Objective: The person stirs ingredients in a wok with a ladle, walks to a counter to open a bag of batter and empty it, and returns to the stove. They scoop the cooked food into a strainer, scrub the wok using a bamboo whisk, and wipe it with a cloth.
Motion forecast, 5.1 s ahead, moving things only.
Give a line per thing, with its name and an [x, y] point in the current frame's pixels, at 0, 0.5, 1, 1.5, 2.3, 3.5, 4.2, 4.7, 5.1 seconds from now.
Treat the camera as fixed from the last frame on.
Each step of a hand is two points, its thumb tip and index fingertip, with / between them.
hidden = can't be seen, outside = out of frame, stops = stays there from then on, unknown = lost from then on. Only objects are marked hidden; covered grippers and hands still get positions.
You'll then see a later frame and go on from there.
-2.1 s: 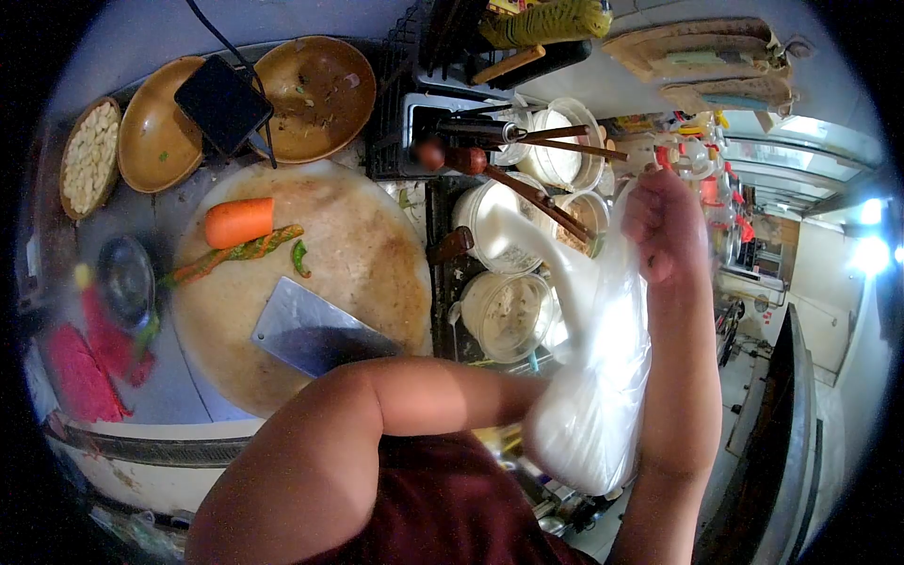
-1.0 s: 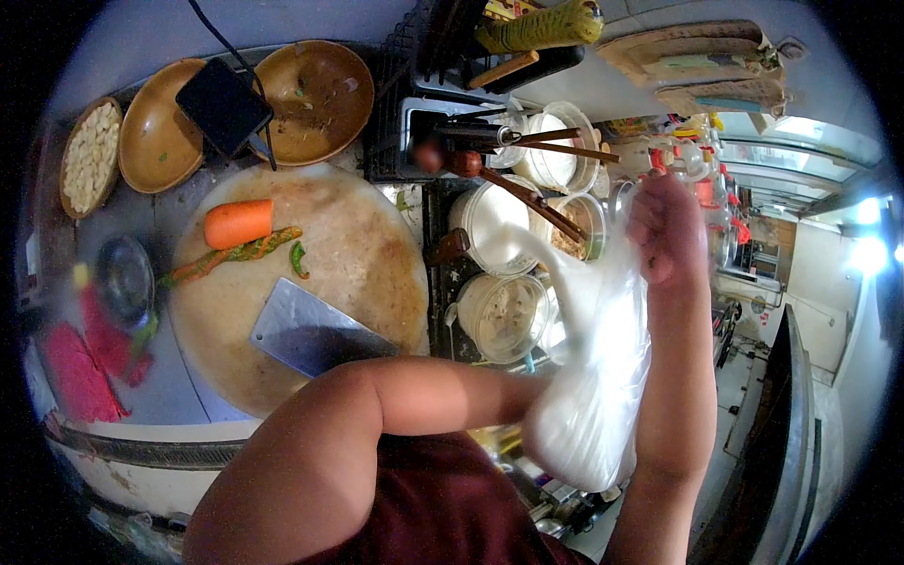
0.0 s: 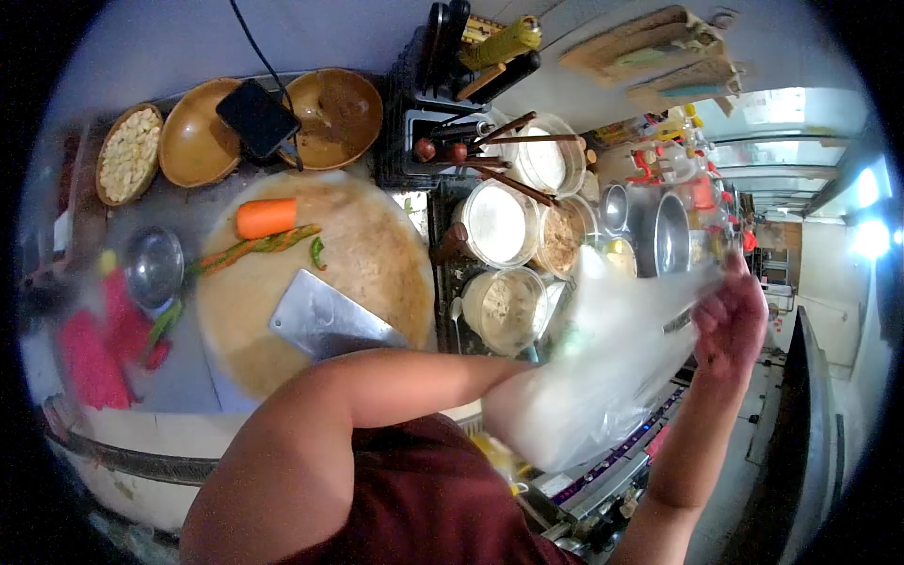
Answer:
translucent plastic bag with white contents: [593, 360] outside outside hidden hidden hidden hidden hidden hidden
right hand: [741, 269]/[735, 256] outside unknown

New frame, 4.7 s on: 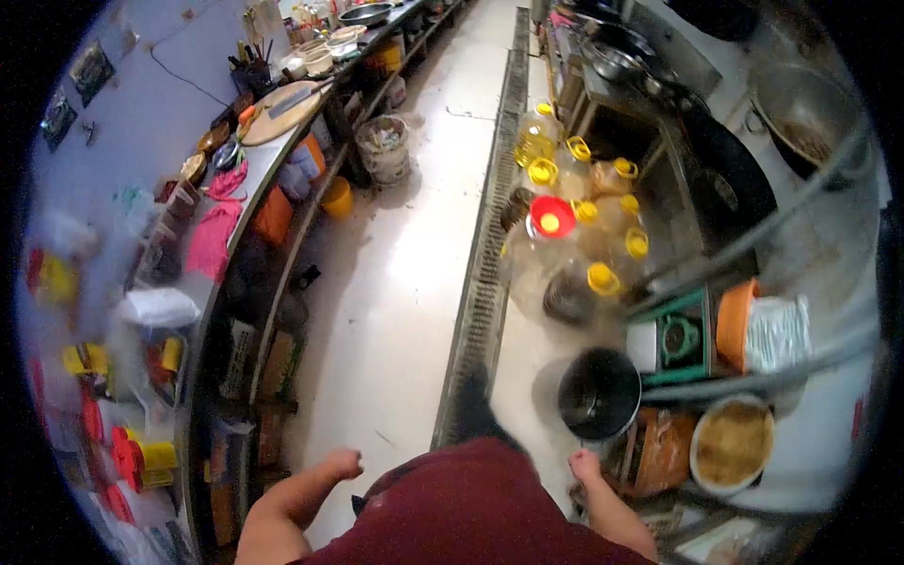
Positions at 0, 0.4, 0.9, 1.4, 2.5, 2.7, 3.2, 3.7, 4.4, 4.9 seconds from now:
left hand: [360, 471]/[356, 461] [353, 375]/[349, 367] [399, 112]/[394, 113] [428, 72]/[426, 75] [456, 21]/[454, 23] [462, 17]/[459, 19] outside [506, 5]/[505, 6] [518, 6]/[517, 8] [522, 4]/[521, 6]
right hand: [573, 457]/[575, 459] [545, 220]/[546, 224] [555, 182]/[561, 191] [522, 60]/[523, 64] [529, 7]/[531, 10] outside outside outside outside outside

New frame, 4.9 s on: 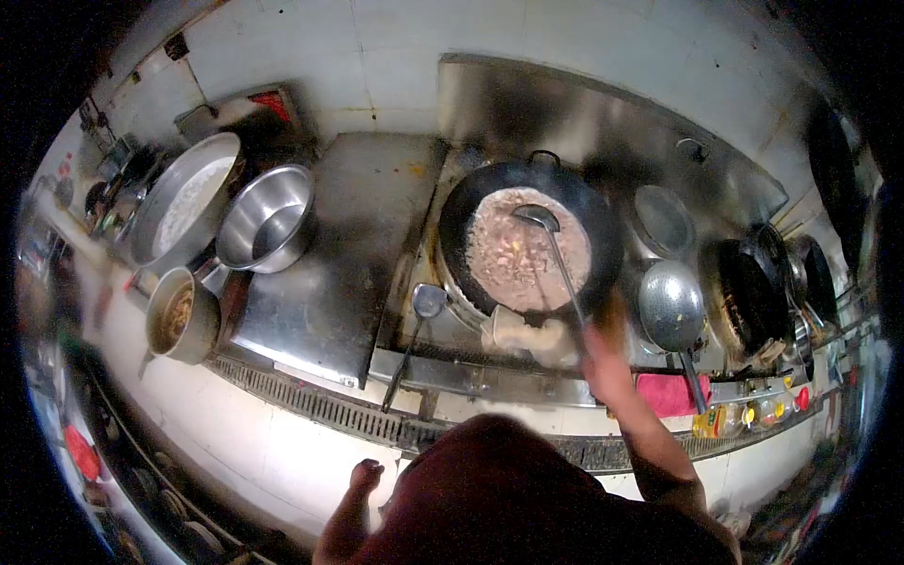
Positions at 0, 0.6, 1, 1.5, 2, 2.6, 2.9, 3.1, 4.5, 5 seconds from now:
long-handled metal ladle: [559, 260] [549, 263] [578, 255] [582, 253] [573, 253] [575, 251] [560, 254] [553, 252] [583, 258] [583, 266]
left hand: [382, 470]/[378, 468] [390, 490]/[386, 489] [421, 510]/[421, 511] [438, 517]/[441, 519] [440, 515]/[444, 516] [417, 507]/[424, 509] [411, 469]/[413, 472] [395, 464]/[395, 466] [392, 479]/[391, 481] [406, 479]/[400, 484]
right hand: [593, 366]/[593, 336] [581, 367]/[588, 332] [601, 359]/[605, 328] [601, 349]/[604, 322] [590, 355]/[595, 327] [592, 350]/[598, 320] [584, 357]/[587, 327] [585, 353]/[579, 324] [594, 376]/[610, 344] [586, 382]/[600, 350]

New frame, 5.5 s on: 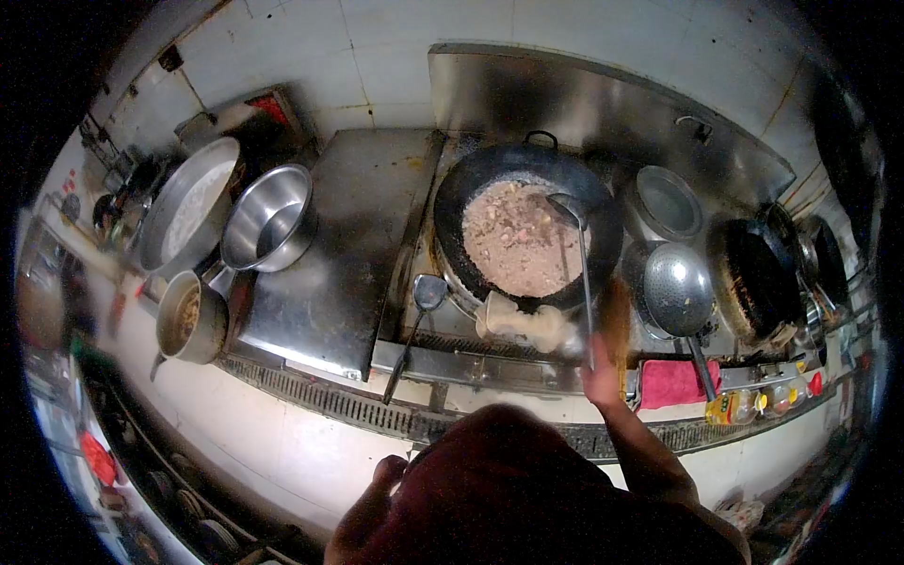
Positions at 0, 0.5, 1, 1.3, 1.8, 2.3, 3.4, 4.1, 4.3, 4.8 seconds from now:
long-handled metal ladle: [583, 253] [577, 227] [560, 221] [555, 223] [566, 225] [559, 219] [593, 251] [573, 222] [556, 237] [553, 224]
right hand: [587, 367]/[598, 339] [584, 324]/[594, 294] [578, 313]/[586, 277] [574, 303]/[582, 272] [583, 308]/[591, 272] [585, 307]/[592, 271] [620, 353]/[628, 319] [586, 318]/[595, 287] [581, 312]/[586, 281] [574, 304]/[581, 274]

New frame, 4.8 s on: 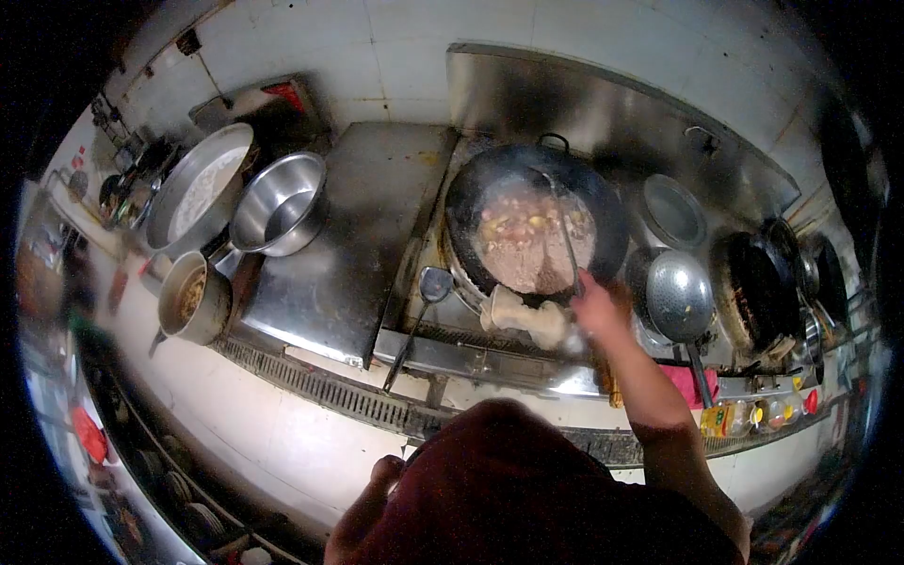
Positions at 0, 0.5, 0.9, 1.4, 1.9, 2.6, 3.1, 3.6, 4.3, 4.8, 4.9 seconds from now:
long-handled metal ladle: [562, 220] [565, 213] [598, 244] [620, 255] [626, 283] [592, 290] [576, 294] [575, 296] [579, 284] [625, 270] [659, 261]
right hand: [579, 300]/[587, 271] [595, 298]/[595, 264] [623, 346]/[629, 311] [635, 359]/[646, 326] [659, 367]/[660, 338] [664, 358]/[653, 352] [629, 350]/[626, 359] [636, 334]/[633, 346] [635, 318]/[631, 331] [686, 317]/[687, 331] [709, 310]/[709, 322]

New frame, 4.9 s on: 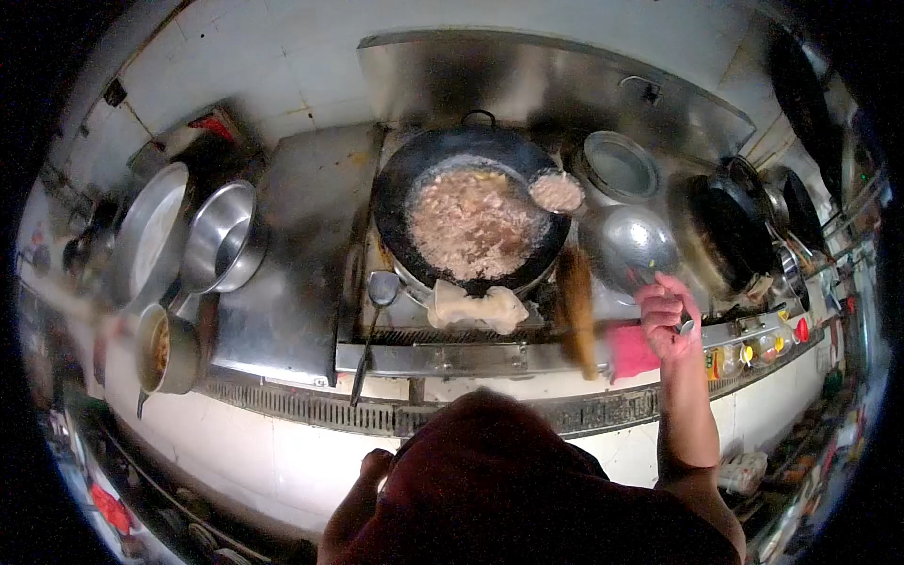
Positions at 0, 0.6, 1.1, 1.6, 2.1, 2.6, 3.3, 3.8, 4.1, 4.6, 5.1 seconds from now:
long-handled metal ladle: [596, 229] [645, 215] [586, 221] [545, 263] [506, 284] [485, 282] [495, 266] [522, 249] [591, 213] [638, 215] [541, 206]
right hand: [664, 273]/[665, 286] [650, 282]/[653, 261] [633, 328]/[634, 290] [607, 342]/[596, 323] [581, 328]/[582, 334] [542, 323]/[544, 334] [563, 291]/[557, 302] [598, 273]/[569, 277] [658, 263]/[632, 258] [644, 280]/[643, 263] [575, 288]/[577, 257]

